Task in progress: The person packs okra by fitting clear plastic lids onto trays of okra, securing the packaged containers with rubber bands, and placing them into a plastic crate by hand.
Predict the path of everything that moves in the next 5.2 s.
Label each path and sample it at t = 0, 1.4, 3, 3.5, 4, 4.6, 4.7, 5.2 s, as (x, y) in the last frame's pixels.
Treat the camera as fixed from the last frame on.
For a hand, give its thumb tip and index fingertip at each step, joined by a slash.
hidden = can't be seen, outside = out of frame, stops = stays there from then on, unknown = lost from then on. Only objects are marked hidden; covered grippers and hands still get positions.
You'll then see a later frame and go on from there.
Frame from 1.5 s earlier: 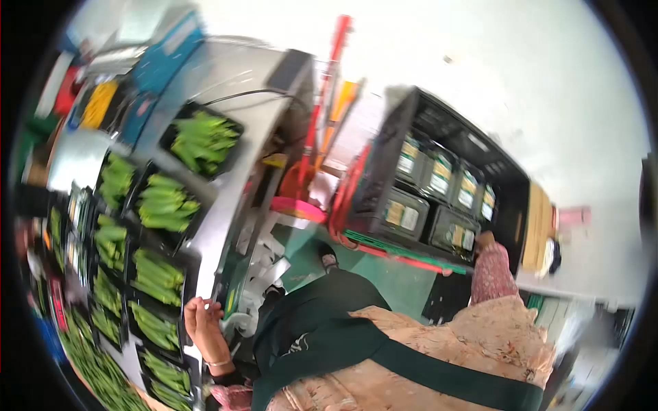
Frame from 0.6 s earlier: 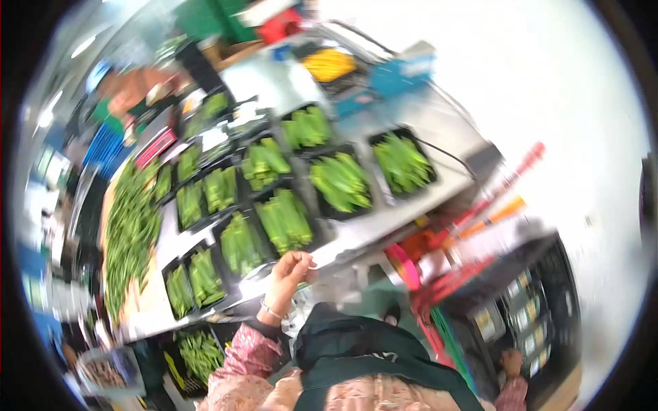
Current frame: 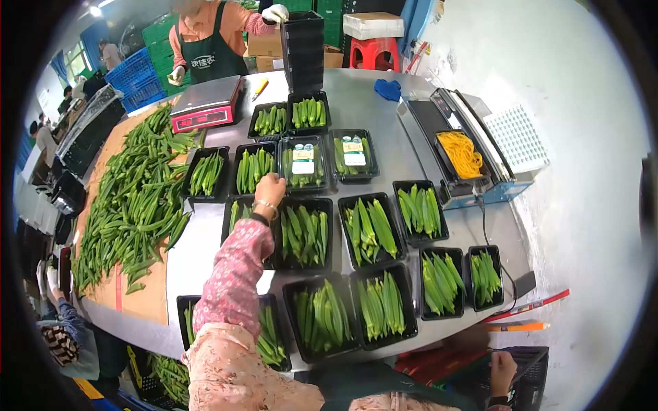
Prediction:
labeled lidded okra container: (302, 162) (321, 296) (373, 364) (326, 375) (267, 373) (340, 330) (345, 335) (459, 361)
yellow rubber band: hidden hidden (353, 348) (321, 375) (268, 389) (324, 343) (331, 342) (466, 368)
left hand: (282, 180)/(280, 182) (305, 306)/(288, 266) (364, 378)/(349, 352) (308, 404)/(286, 398) (244, 402)/(239, 397) (307, 349)/(283, 339) (318, 344)/(298, 332) (452, 382)/(449, 355)
right hand: (498, 355)/(498, 358) (471, 156)/(471, 143) (375, 322)/(348, 314) (358, 368)/(348, 343) (335, 393)/(326, 355) (362, 341)/(363, 319) (368, 335)/(362, 320) (487, 374)/(478, 355)

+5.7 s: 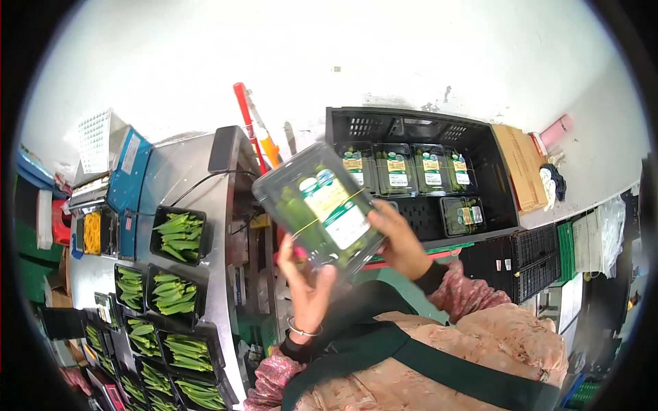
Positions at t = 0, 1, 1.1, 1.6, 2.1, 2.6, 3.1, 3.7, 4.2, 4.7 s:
labeled lidded okra container: (321, 211) (358, 160) stops
labeled lidded okra container: (105, 308) (105, 308) (105, 308) (105, 308) (105, 308) (110, 316) (102, 341) (149, 404) outside (167, 399)
left hand: (331, 267)/(287, 236) (289, 299)/(289, 291) (277, 313)/(276, 306) outside (138, 410)/(138, 406) (109, 324)/(117, 327) (102, 356)/(100, 347) outside/(147, 405) outside outside/(163, 405)
right hand: (372, 217)/(362, 206) (366, 173)/(370, 163) (384, 170)/(388, 167) (183, 261)/(185, 253) (100, 297)/(106, 288) (104, 310)/(109, 312) (94, 231)/(93, 222) (91, 218)/(95, 216) (84, 226)/(87, 219) (117, 325)/(121, 323)

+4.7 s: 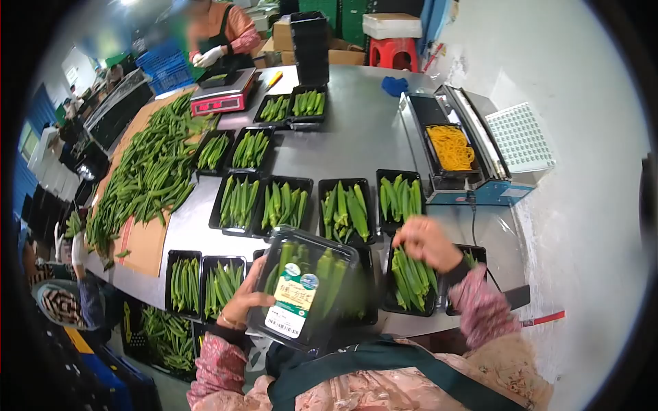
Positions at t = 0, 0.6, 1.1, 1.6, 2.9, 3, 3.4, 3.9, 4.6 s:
labeled lidded okra container: (302, 289) (313, 307) (340, 329) (308, 298) (451, 400) outside outside outside outside
yellow rubber band: (399, 245) (363, 262) (332, 275) (307, 297) outside outside outside hidden hidden
left hand: (272, 302)/(274, 256) (283, 310)/(302, 269) (319, 323)/(353, 273) (283, 302)/(268, 282) outside/(448, 391) outside outside outside (334, 365)/(337, 358)
right hand: (405, 230)/(407, 237) (373, 330)/(361, 327) (348, 255)/(330, 259) (350, 310)/(334, 313) outside outside outside outside (456, 347)/(452, 342)

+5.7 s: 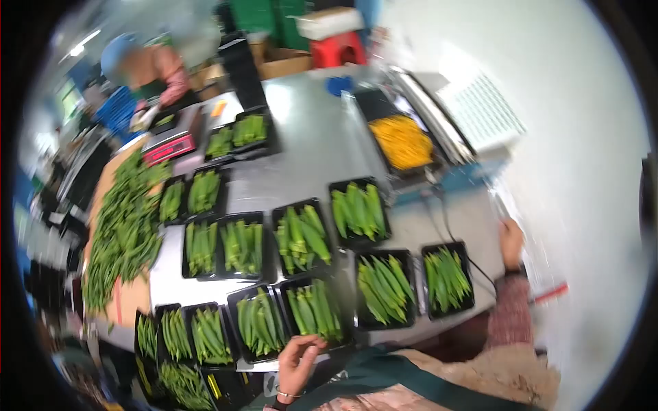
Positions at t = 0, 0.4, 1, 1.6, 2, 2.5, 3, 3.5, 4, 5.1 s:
black tray of okra: (447, 278) (447, 278) (447, 278) (447, 278) (447, 278) (447, 278) (447, 278) (444, 282) (461, 295) (463, 304)
clear plastic lid: (504, 203) (297, 320) (228, 353) (229, 345) (348, 297) (456, 284) (451, 278) (447, 282) (463, 295) (465, 304)
left hand: (314, 348)/(315, 338) (282, 329)/(258, 301) (184, 348)/(196, 354) (194, 373)/(201, 377) (290, 319)/(298, 299) (449, 251)/(445, 245) (440, 244)/(437, 236) (433, 252)/(429, 245) (447, 281)/(443, 267) (452, 295)/(451, 280)
right hand: (502, 226)/(502, 226) (338, 337)/(334, 338) (279, 349)/(278, 348) (254, 328)/(254, 325) (388, 328)/(391, 326) (468, 321)/(468, 320) (465, 306)/(473, 304) (467, 306)/(478, 302) (488, 312)/(492, 309) (479, 329)/(484, 322)

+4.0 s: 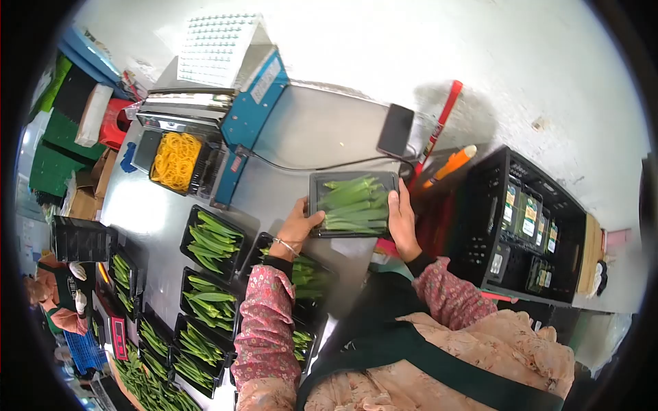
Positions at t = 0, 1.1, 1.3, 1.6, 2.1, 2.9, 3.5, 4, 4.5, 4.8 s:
black tray of okra: (354, 204) (365, 211) (363, 214) (369, 218) (321, 308) (272, 394) (264, 398) (265, 401) (272, 395) (256, 383)
clear plastic lid: (354, 203) (365, 209) (363, 212) (368, 217) (321, 306) (272, 393) (263, 398) (264, 400) (272, 394) (256, 382)
left hand: (323, 213)/(313, 201) (338, 220)/(329, 204) (339, 225)/(330, 211) (347, 234)/(341, 215) (317, 347)/(289, 314) outside/(249, 410) (256, 408)/(237, 383) (272, 409)/(253, 393) (271, 406)/(254, 393) (250, 398)/(241, 383)
right hand: (393, 194)/(400, 180) (404, 214)/(407, 197) (401, 213)/(403, 196) (411, 208)/(408, 191) (356, 264)/(337, 238) (237, 364)/(228, 355) (205, 388)/(209, 380) (223, 380)/(227, 375) (236, 362)/(237, 364) (220, 352)/(226, 350)

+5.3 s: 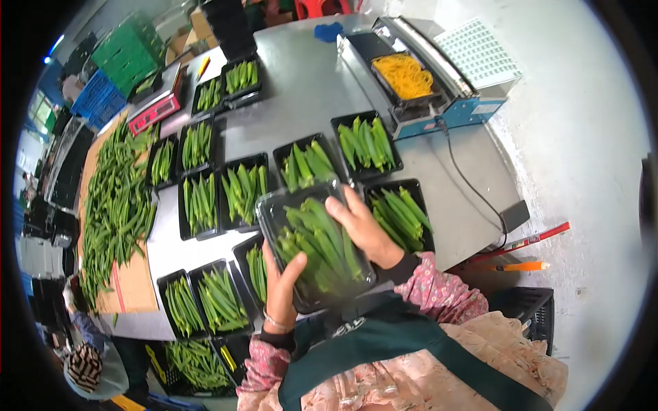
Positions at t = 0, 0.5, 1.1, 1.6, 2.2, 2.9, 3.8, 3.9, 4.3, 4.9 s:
black tray of okra: (316, 245) (302, 231) (315, 262) (304, 262) (303, 261) (282, 270) (324, 311) (326, 311) (321, 312) (298, 304)
clear plastic lid: (316, 244) (302, 230) (315, 261) (304, 261) (303, 260) (281, 269) (324, 310) (326, 310) (321, 311) (298, 303)
yellow rubber band: hidden hidden hidden hidden hidden (372, 193) (290, 259) (292, 260) (276, 272) (300, 281)
left hand: (303, 263)/(278, 235) (289, 249)/(266, 223) (309, 282)/(277, 250) (288, 290)/(261, 262) (286, 284)/(263, 262) (267, 296)/(243, 266) (304, 321)/(289, 249) (305, 320)/(290, 251) (298, 321)/(293, 264) (276, 314)/(255, 302)
right hand: (330, 204)/(323, 190) (326, 196)/(313, 192) (323, 203)/(317, 197) (387, 85)/(387, 86) (405, 80)/(408, 81) (369, 186)/(371, 184) (281, 239)/(269, 240) (282, 241)/(271, 242) (273, 253)/(261, 264) (335, 264)/(326, 259)

